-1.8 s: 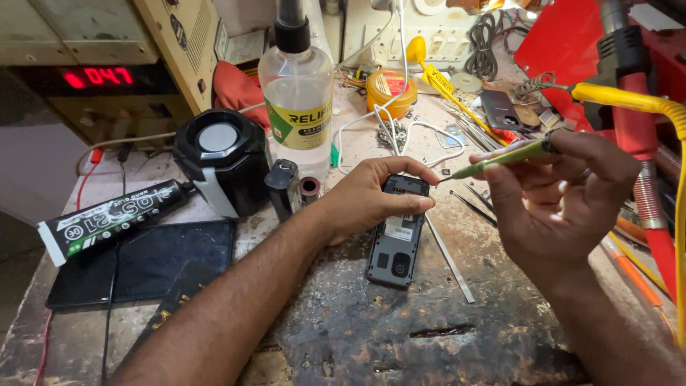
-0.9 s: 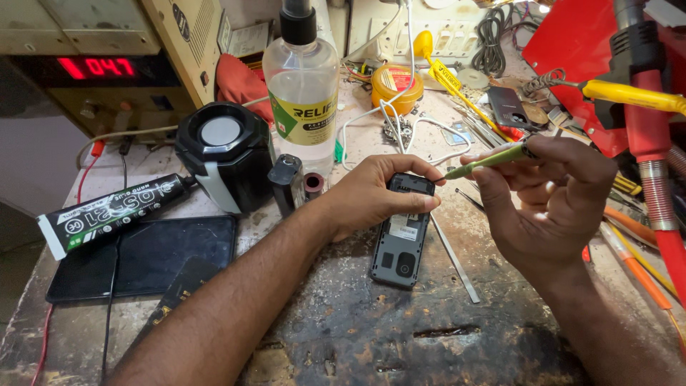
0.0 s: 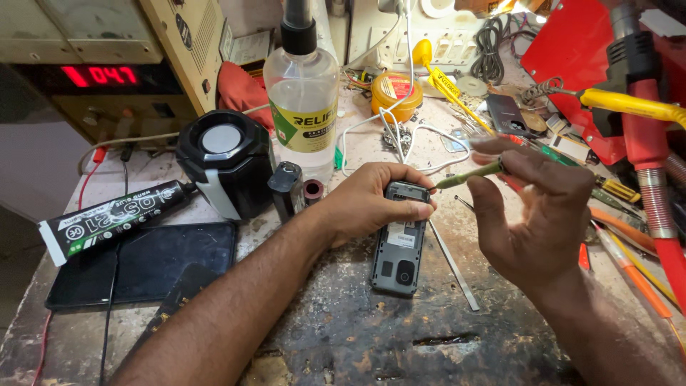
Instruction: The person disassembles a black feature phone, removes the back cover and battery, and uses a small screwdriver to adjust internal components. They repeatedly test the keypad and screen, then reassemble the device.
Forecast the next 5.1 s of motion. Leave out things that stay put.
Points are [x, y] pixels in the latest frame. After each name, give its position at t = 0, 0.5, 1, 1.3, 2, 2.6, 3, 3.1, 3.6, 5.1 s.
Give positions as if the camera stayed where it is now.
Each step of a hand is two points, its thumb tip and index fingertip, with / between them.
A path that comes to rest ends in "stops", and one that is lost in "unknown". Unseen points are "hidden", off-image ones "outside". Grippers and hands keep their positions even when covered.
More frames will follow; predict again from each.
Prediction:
black feature phone: [401, 239] [400, 240] [402, 241] [401, 240] [399, 242] [401, 240] [402, 242] [407, 238] [411, 245] [450, 193]
small green screwdriver: [472, 175] [459, 168] [459, 163] [461, 162] [469, 163] [465, 166] [464, 167] [478, 159] [450, 166] [478, 187]
left hand: [430, 211]/[434, 194] [429, 212]/[429, 195] [428, 212]/[428, 195] [429, 211]/[429, 196] [429, 213]/[427, 196] [428, 210]/[428, 194] [431, 211]/[431, 194] [432, 210]/[430, 191] [436, 218]/[433, 204] [472, 204]/[471, 159]
right hand: [471, 187]/[518, 160] [458, 175]/[501, 147] [451, 175]/[497, 137] [446, 183]/[491, 140] [439, 185]/[500, 143] [452, 184]/[500, 152] [446, 180]/[503, 147] [463, 169]/[528, 141] [439, 181]/[491, 147] [490, 161]/[462, 176]

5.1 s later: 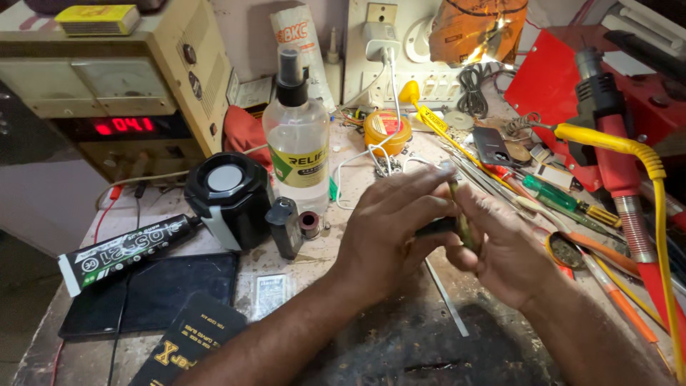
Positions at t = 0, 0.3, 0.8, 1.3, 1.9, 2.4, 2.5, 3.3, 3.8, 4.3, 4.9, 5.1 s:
black feature phone: [434, 226] [444, 195] [417, 175] [415, 168] [416, 168] [416, 169] [415, 171] [420, 161] [427, 163] [432, 165] [428, 163] [426, 163]
small green screwdriver: [462, 220] [470, 189] [459, 200] [458, 200] [458, 195] [459, 195] [458, 197] [462, 196] stops
left hand: [452, 237]/[448, 197] [424, 200]/[425, 185] [415, 201]/[415, 188] [413, 199]/[412, 184] [413, 201]/[411, 181] [412, 198]/[413, 181] [411, 196]/[412, 181] [413, 219]/[409, 165] [418, 223]/[417, 169] [425, 226]/[423, 167] [422, 219]/[420, 169] [422, 219]/[418, 168]
right hand: [470, 196]/[447, 209] [464, 199]/[455, 180] [450, 208]/[442, 201] [454, 206]/[438, 197] [453, 208]/[442, 204] [451, 211]/[439, 204] [451, 212]/[439, 206] [449, 210]/[436, 200] [444, 217]/[435, 198] [446, 215]/[437, 203] [457, 211]/[443, 205] [457, 211]/[444, 205]

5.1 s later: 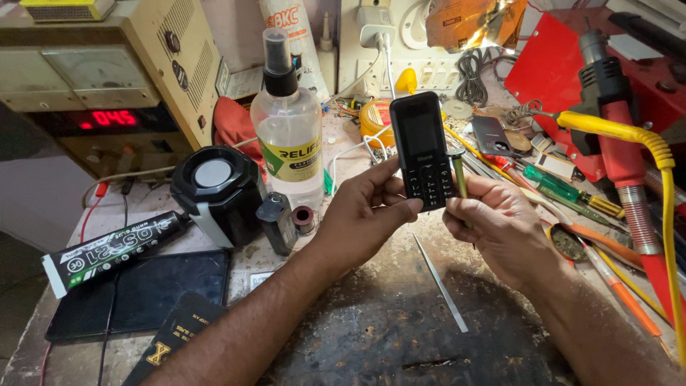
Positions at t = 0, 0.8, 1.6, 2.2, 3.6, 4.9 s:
black feature phone: [422, 152] [427, 156] [410, 157] [418, 178] [420, 199] [409, 201]
small green screwdriver: [462, 186] [467, 188] [457, 190] [466, 189] [452, 194] [439, 206]
left hand: [418, 210]/[414, 157] [418, 215]/[418, 160] [408, 189]/[396, 152] [425, 201]/[397, 139] [422, 207]/[428, 179] [408, 205]/[413, 192]
right hand: [455, 201]/[441, 196] [453, 200]/[442, 199] [445, 211]/[434, 185] [456, 203]/[447, 196] [440, 212]/[434, 207] [424, 225]/[421, 213]

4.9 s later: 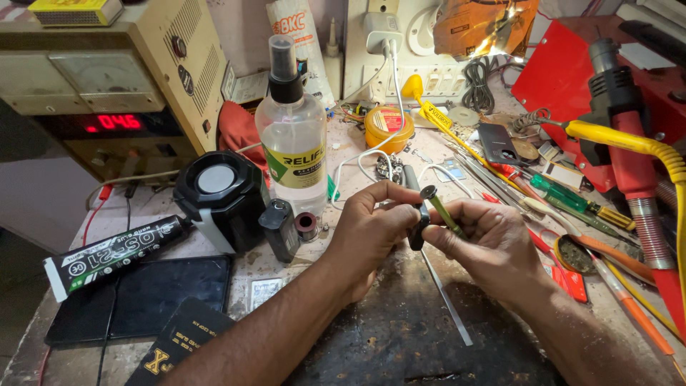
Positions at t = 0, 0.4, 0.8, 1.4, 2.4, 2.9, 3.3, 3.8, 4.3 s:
black feature phone: [415, 209] [411, 170] [413, 167] [425, 162] [427, 162] [428, 162] [433, 165] [425, 164] [427, 164]
small green screwdriver: [445, 216] [454, 204] [466, 195] [471, 200] stops
left hand: [414, 214]/[419, 201] [426, 208]/[430, 185] [409, 196]/[357, 134] [420, 200]/[372, 116] [423, 202]/[380, 114] [421, 201]/[380, 114] [425, 207]/[386, 116] [417, 198]/[378, 117] [416, 197]/[396, 136]
right hand: [430, 234]/[426, 222] [437, 223]/[430, 216] [462, 199]/[450, 201] [462, 207]/[445, 203] [463, 212]/[449, 207] [460, 213]/[450, 205] [442, 219]/[435, 203] [463, 210]/[444, 200] [460, 212]/[445, 207]

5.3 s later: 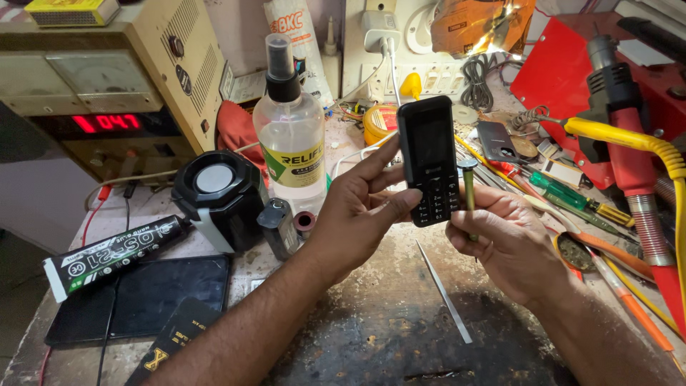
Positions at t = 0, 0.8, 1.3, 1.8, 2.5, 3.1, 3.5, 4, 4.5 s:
left hand: [416, 199]/[397, 132] [419, 200]/[411, 149] [422, 201]/[416, 153] [412, 206]/[404, 144] [418, 220]/[402, 144] [424, 226]/[407, 135] [424, 225]/[406, 134] [423, 225]/[405, 134] [420, 207]/[403, 154]
right hand: [458, 213]/[446, 203] [436, 228]/[429, 199] [435, 226]/[431, 202] [458, 198]/[436, 201] [453, 200]/[434, 198] [446, 206]/[430, 203] [446, 204]/[429, 199] [444, 207]/[428, 201] [447, 205]/[430, 205]

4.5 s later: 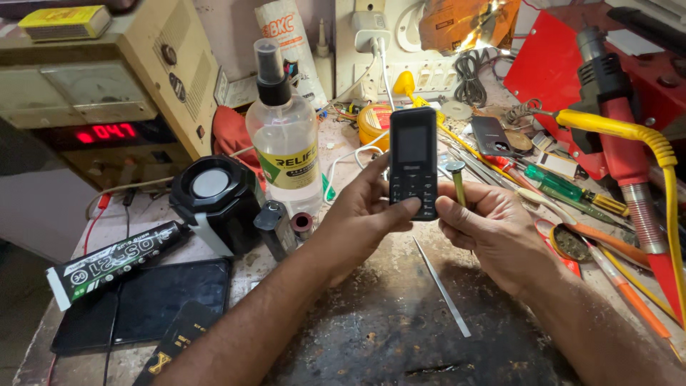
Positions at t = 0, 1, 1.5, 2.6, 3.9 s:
black feature phone: [414, 164] [395, 203] [400, 207] [398, 206] [385, 207]
small green screwdriver: [460, 193] [551, 249] [569, 147] [462, 176] [416, 238]
red phone battery: [569, 266] [542, 264] [518, 169] [422, 199] [383, 224]
left hand: [414, 203]/[396, 152] [371, 175]/[420, 187] [378, 181]/[419, 198] [400, 197]/[419, 200] [383, 184]/[406, 194]
right hand: [441, 201]/[425, 201] [540, 273]/[535, 244] [536, 169]/[523, 157] [441, 199]/[437, 173] [388, 279]/[417, 181]

